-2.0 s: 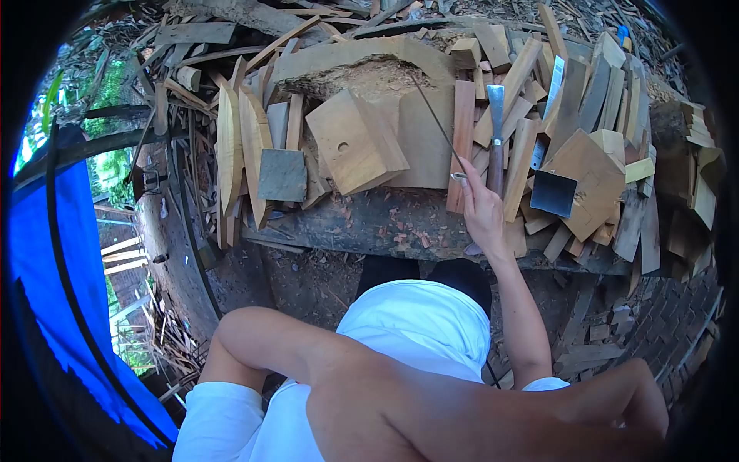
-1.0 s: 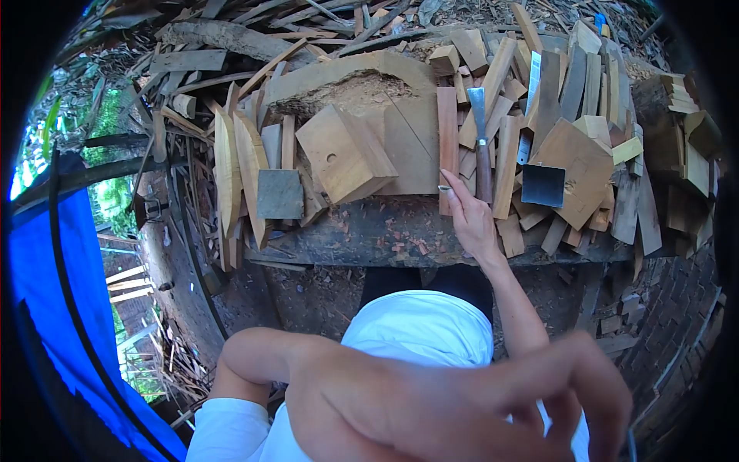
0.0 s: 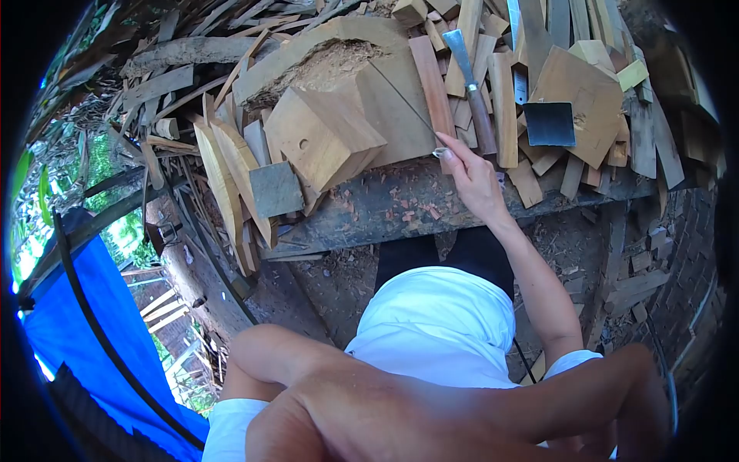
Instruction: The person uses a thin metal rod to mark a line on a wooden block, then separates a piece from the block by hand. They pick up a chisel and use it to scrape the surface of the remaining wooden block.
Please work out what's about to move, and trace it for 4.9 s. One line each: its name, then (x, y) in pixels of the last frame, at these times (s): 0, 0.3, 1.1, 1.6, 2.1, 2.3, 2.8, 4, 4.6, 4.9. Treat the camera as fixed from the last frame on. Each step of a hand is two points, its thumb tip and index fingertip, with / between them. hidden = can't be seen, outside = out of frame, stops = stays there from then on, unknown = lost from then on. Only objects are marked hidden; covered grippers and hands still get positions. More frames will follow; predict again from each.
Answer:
long thin metal blade with wrapped handle: (409, 106) (396, 104) (385, 110) (388, 108) (396, 126) (393, 122) (362, 128) (365, 127) (363, 123) (359, 119)
left hand: (391, 410)/(520, 372) (387, 421)/(517, 368) (388, 440)/(529, 365) (581, 402)/(642, 315) (584, 384)/(615, 348) (541, 352)/(573, 318) (306, 97)/(287, 80) stops
right hand: (449, 152)/(443, 133) (437, 150)/(431, 133) (424, 150)/(420, 132) (429, 153)/(423, 135) (432, 167)/(429, 151) (435, 167)/(431, 151) (412, 184)/(397, 151) (398, 176)/(390, 146) stops

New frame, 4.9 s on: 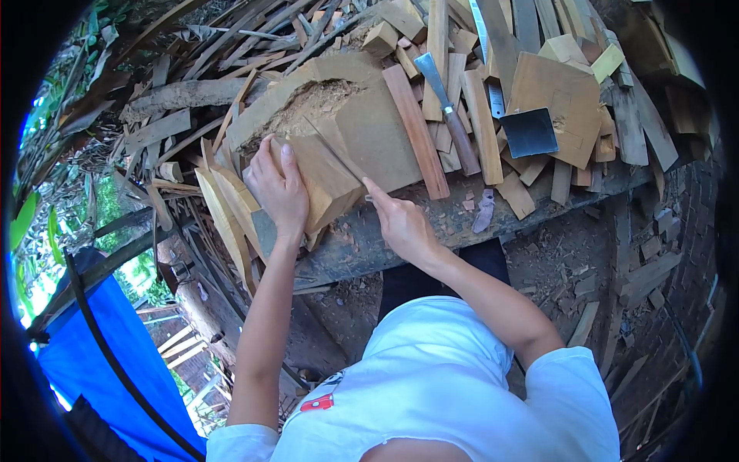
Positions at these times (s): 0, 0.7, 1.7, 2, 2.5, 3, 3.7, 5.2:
long thin metal blade with wrapped handle: (341, 159) (337, 160) (316, 155) (318, 143) (313, 161) (320, 144) (305, 137) (322, 150)
right hand: (382, 206)/(372, 177) (385, 205)/(369, 179) (365, 192)/(349, 172) (358, 175)/(342, 157) (368, 200)/(349, 177) (360, 185)/(346, 159) (346, 178)/(330, 152) (367, 188)/(350, 166)

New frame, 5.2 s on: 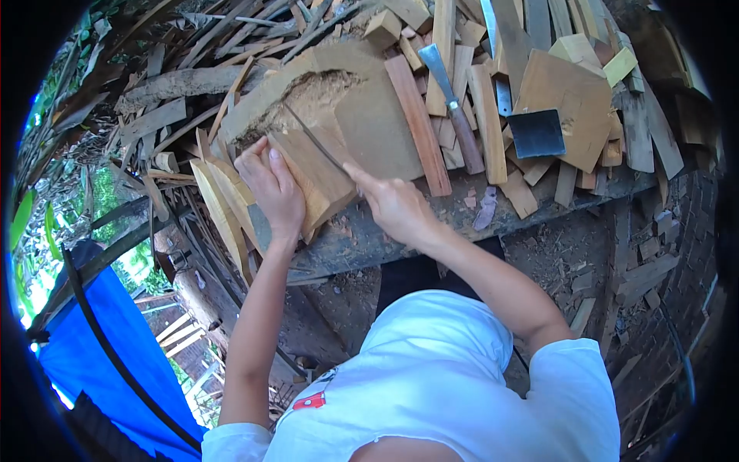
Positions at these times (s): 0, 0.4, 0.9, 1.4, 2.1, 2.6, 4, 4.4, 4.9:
long thin metal blade with wrapped handle: (320, 147) (322, 142) (330, 141) (333, 158) (341, 153) (331, 156) (345, 156) (334, 158) (357, 149)
left hand: (273, 151)/(266, 142) (274, 151)/(265, 142) (274, 151)/(265, 143) (274, 151)/(265, 142) (274, 151)/(265, 143) (273, 151)/(264, 142) (294, 146)/(259, 139) (291, 148)/(259, 139) (287, 149)/(255, 141)
right hand: (367, 187)/(349, 163) (367, 181)/(351, 157) (373, 186)/(358, 161) (382, 204)/(368, 176) (381, 201)/(371, 175) (382, 211)/(368, 179) (398, 214)/(381, 184) (395, 216)/(372, 181) (402, 206)/(386, 174)

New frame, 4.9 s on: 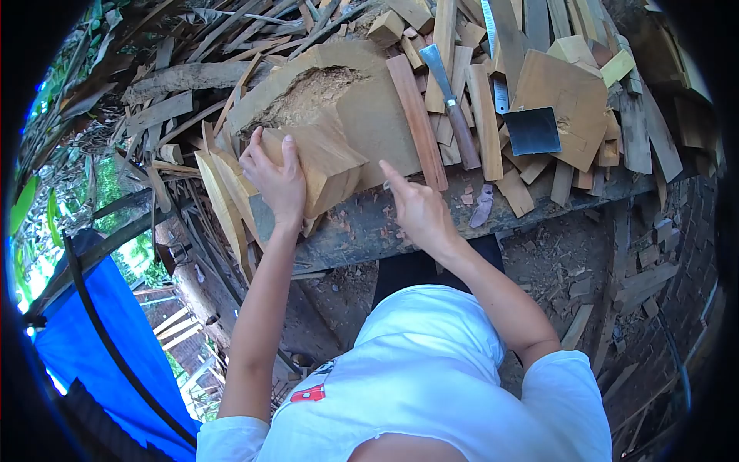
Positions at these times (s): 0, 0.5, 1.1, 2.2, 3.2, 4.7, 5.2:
angular wooden block with a hole: (318, 165) (319, 165) (316, 166) (291, 201) (296, 195) (295, 185) (312, 176)
long thin metal blade with wrapped handle: (356, 141) (340, 141) (337, 141) (344, 149) (322, 181) (422, 162) (383, 141)
left hand: (289, 139)/(259, 130) (290, 141)/(262, 128) (291, 142)/(265, 128) (274, 211)/(254, 190) (258, 193)/(285, 184) (280, 199)/(275, 191) (318, 161)/(274, 139)
right hand: (397, 198)/(383, 166) (382, 187)/(370, 160) (384, 189)/(369, 164) (367, 206)/(372, 183) (340, 240)/(350, 226) (443, 214)/(446, 201) (416, 182)/(414, 157)

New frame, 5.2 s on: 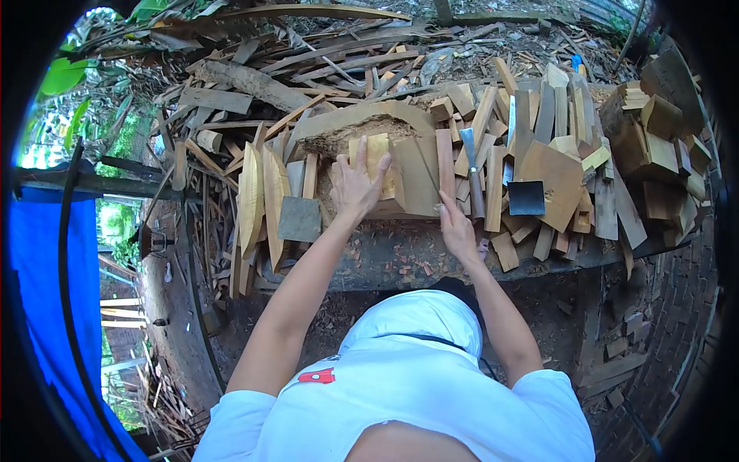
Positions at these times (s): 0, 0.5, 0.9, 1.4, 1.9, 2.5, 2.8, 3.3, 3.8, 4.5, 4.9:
long thin metal blade with wrapped handle: (428, 173) (398, 152) (397, 150) (403, 157) (403, 168) (404, 162) (405, 161) (393, 165) (399, 142) (405, 152) (407, 151)
left hand: (389, 163)/(358, 141) (369, 139)/(363, 136) stops
right hand: (444, 206)/(444, 192) (406, 192)/(405, 169) (406, 189)/(405, 173) (410, 194)/(410, 176) (409, 204)/(409, 184) (408, 196)/(408, 179) (409, 196)/(410, 177) (407, 206)/(405, 181) (406, 187)/(403, 161) (407, 196)/(405, 174) (406, 195)/(405, 175)

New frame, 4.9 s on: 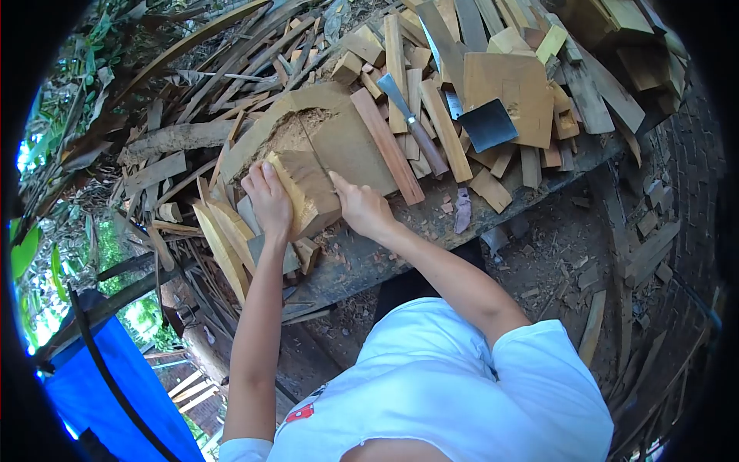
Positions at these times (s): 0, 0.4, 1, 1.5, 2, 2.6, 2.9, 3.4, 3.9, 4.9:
angular wooden block with a hole: (303, 194) (305, 193) (309, 194) (307, 194) (294, 211) (289, 220) (286, 228) (289, 222) (293, 232) (276, 225)
long thin metal blade with wrapped handle: (315, 152) (323, 177) (330, 181) (326, 190) (353, 181) (291, 221) (249, 262) stops
left hand: (266, 167)/(263, 164) (266, 165)/(263, 162) (266, 164)/(262, 162) (266, 165)/(262, 163) (258, 200)/(244, 193) (271, 236)/(271, 228) (262, 234)/(265, 223) (284, 256)/(299, 241) (295, 267)/(253, 262) (270, 254)/(264, 224)
right hand: (341, 199)/(331, 175) (352, 220)/(340, 192) (363, 224)/(353, 197) (364, 225)/(353, 199) (392, 197)/(386, 173) (371, 218)/(361, 198) (314, 228)/(297, 206) (300, 224)/(291, 197) (333, 193)/(324, 191) (292, 185)/(297, 184)

